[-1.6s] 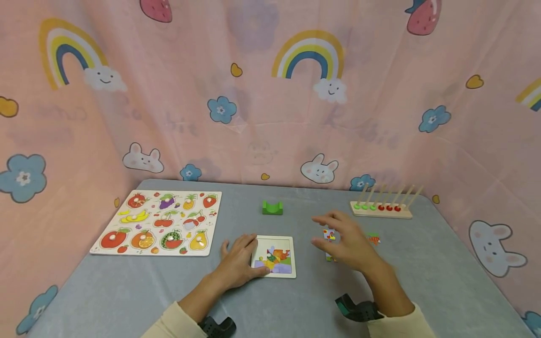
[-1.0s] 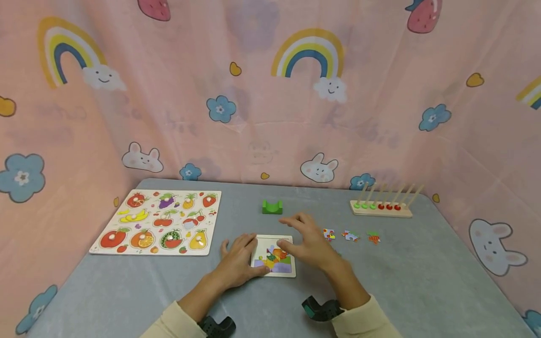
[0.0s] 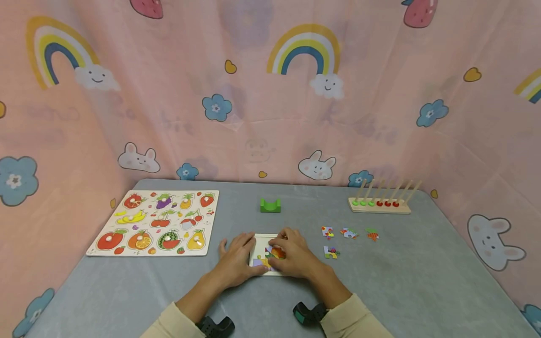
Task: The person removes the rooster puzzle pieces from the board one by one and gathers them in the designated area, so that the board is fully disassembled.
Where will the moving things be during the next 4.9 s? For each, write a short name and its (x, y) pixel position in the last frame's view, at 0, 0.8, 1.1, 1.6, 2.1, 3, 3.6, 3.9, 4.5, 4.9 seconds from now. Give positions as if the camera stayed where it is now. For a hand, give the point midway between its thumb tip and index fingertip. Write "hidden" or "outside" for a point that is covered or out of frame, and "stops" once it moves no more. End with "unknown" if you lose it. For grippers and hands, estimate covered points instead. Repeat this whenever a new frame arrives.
green and multicolored jigsaw piece: (272, 253) (271, 252) (272, 249) (284, 241) (306, 238) (349, 239) (352, 250) stops
right hand: (277, 250) (277, 248) (280, 244) (291, 238) (313, 234) (356, 236) (360, 246) (361, 247) (355, 231) (330, 224)

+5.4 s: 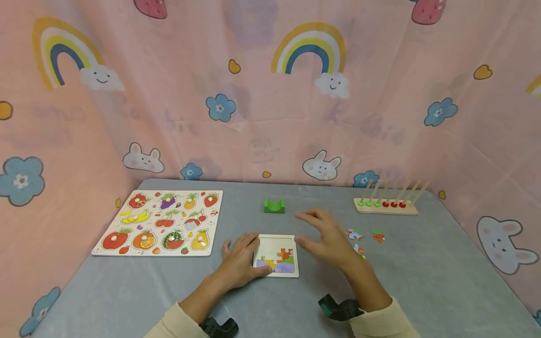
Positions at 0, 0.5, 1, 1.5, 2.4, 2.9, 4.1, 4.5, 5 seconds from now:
orange jigsaw piece: (286, 253) (286, 253) (287, 253) (287, 253) (286, 252) (287, 250) (352, 237) (373, 240) (381, 246)
right hand: (302, 226) (290, 240) (288, 250) (288, 255) (289, 255) (291, 250) (355, 237) (375, 240) (384, 246)

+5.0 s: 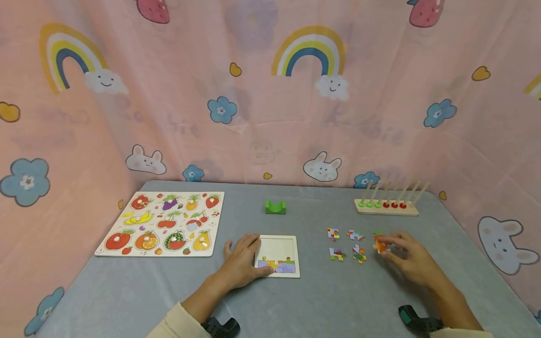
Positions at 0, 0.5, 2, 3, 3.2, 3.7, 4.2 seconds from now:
right hand: (384, 246) (385, 252) (316, 235) (271, 251) (271, 254) (274, 259) (270, 261)

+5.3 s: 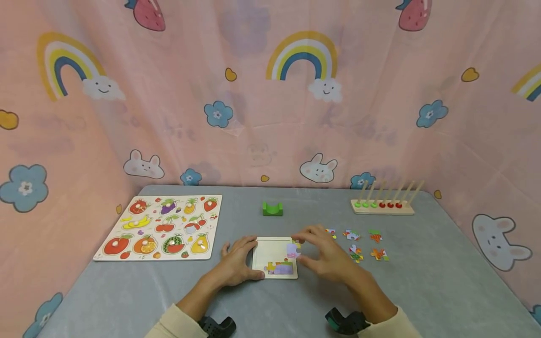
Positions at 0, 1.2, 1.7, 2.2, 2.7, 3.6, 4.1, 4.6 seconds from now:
purple corner jigsaw piece with green and yellow: (293, 251) (338, 270) (338, 274) stops
right hand: (301, 247) (346, 267) (343, 272) (343, 261) (317, 248) (284, 253) (284, 267) (287, 264)

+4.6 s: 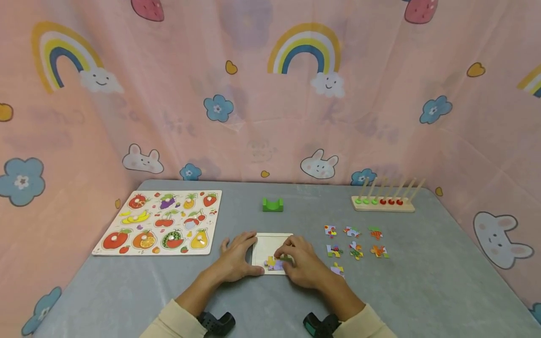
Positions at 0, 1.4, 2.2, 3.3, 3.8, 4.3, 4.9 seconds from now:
yellow and purple jigsaw piece: (274, 264) (305, 254) (347, 259) (361, 273) stops
right hand: (287, 261) (312, 254) (353, 257) (366, 270) (365, 254) (339, 241) (302, 238)

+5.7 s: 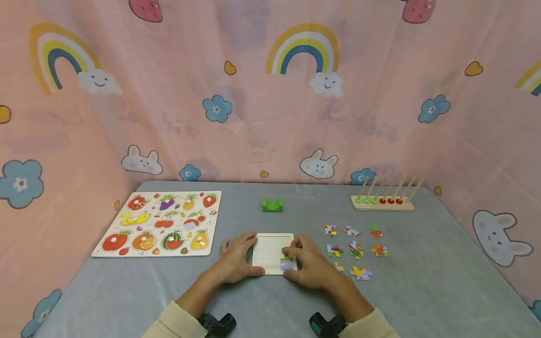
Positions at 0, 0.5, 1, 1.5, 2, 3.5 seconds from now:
purple corner jigsaw piece with green stripe: (287, 264) (286, 263) (284, 266) (288, 264) (309, 258) (388, 265)
right hand: (289, 260) (290, 262) (287, 268) (291, 263) (312, 254) (387, 261)

